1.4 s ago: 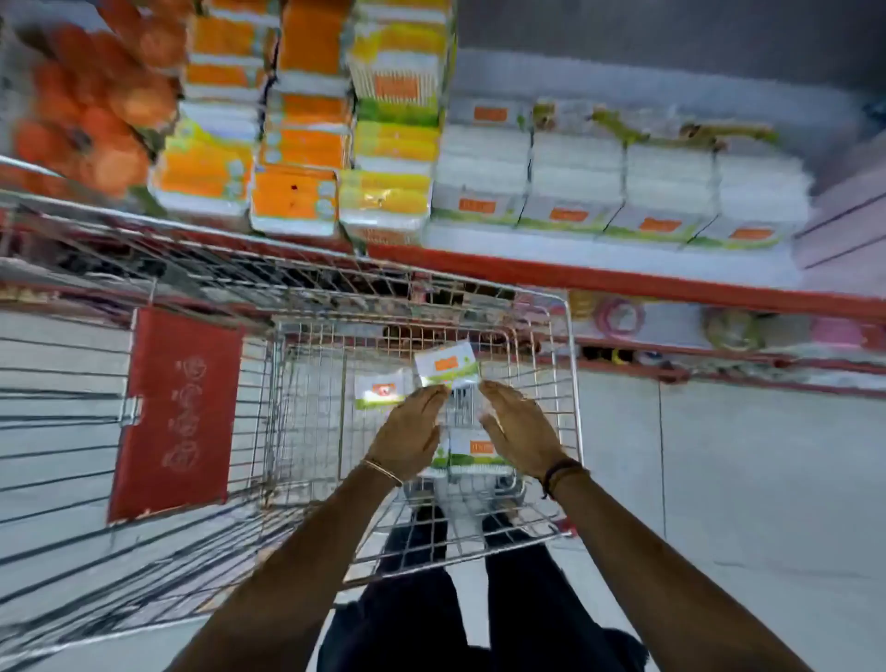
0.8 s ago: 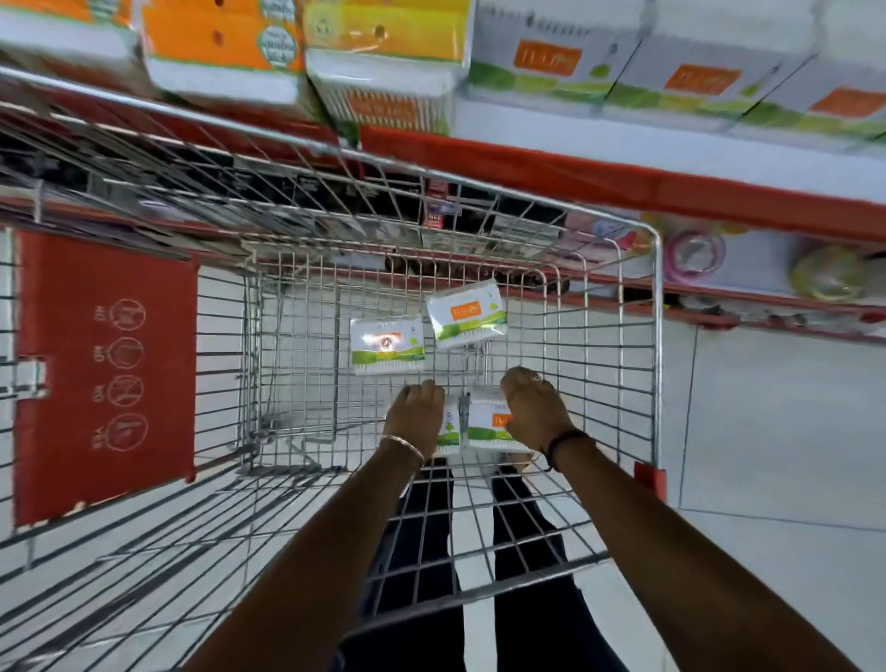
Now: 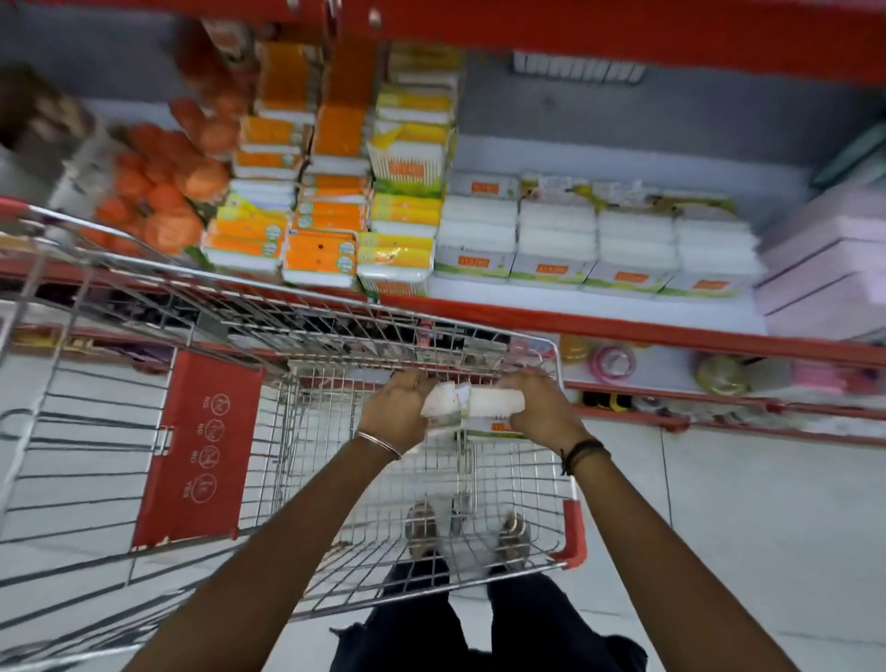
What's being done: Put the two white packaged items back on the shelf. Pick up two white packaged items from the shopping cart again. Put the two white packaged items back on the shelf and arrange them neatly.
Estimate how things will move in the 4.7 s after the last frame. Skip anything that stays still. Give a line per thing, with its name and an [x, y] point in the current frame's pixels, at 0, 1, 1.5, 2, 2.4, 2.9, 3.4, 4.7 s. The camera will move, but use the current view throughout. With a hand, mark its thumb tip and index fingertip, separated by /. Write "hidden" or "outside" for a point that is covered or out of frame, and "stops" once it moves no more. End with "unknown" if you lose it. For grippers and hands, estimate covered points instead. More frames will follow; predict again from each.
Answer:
white pack with orange and green label: [438, 405] [485, 273] [473, 273] stops
white pack with orange and green label: [496, 410] [548, 278] stops
white pack with orange and green label: [394, 426] [394, 426] [394, 426] [394, 426] [399, 433] [408, 419] [476, 346] [644, 292]
white pack with orange and green label: [449, 407] [449, 407] [449, 407] [449, 407] [443, 416] [457, 418] [559, 349] [709, 299]
left hand: [425, 417]/[433, 376] [464, 278]/[493, 241] [459, 302]/[464, 288] [397, 437]/[394, 399] [394, 451]/[392, 409] [398, 433]/[407, 399] [460, 356]/[471, 303] [631, 292]/[659, 272]
right hand: [513, 421]/[497, 385] [577, 295]/[554, 257] [518, 319]/[517, 299] [450, 420]/[455, 389] [447, 429]/[447, 386] [465, 430]/[463, 396] [572, 366]/[565, 316] [748, 312]/[723, 288]

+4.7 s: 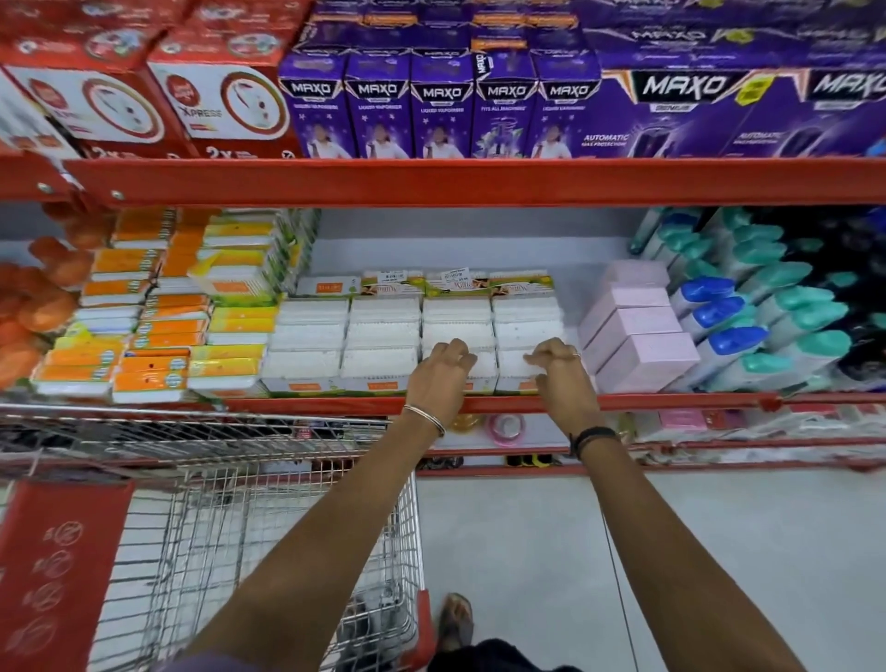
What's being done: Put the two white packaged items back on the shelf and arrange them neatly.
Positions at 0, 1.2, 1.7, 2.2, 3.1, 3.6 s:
left hand: [445, 374]/[471, 352] [421, 369]/[441, 384] [269, 385]/[297, 384] [291, 354]/[303, 347] [377, 342]/[369, 305] [447, 344]/[432, 305]
right hand: [553, 379]/[533, 359] [567, 360]/[529, 380] [427, 367]/[393, 391] [393, 363]/[379, 371] [410, 325]/[430, 298] [486, 326]/[505, 299]

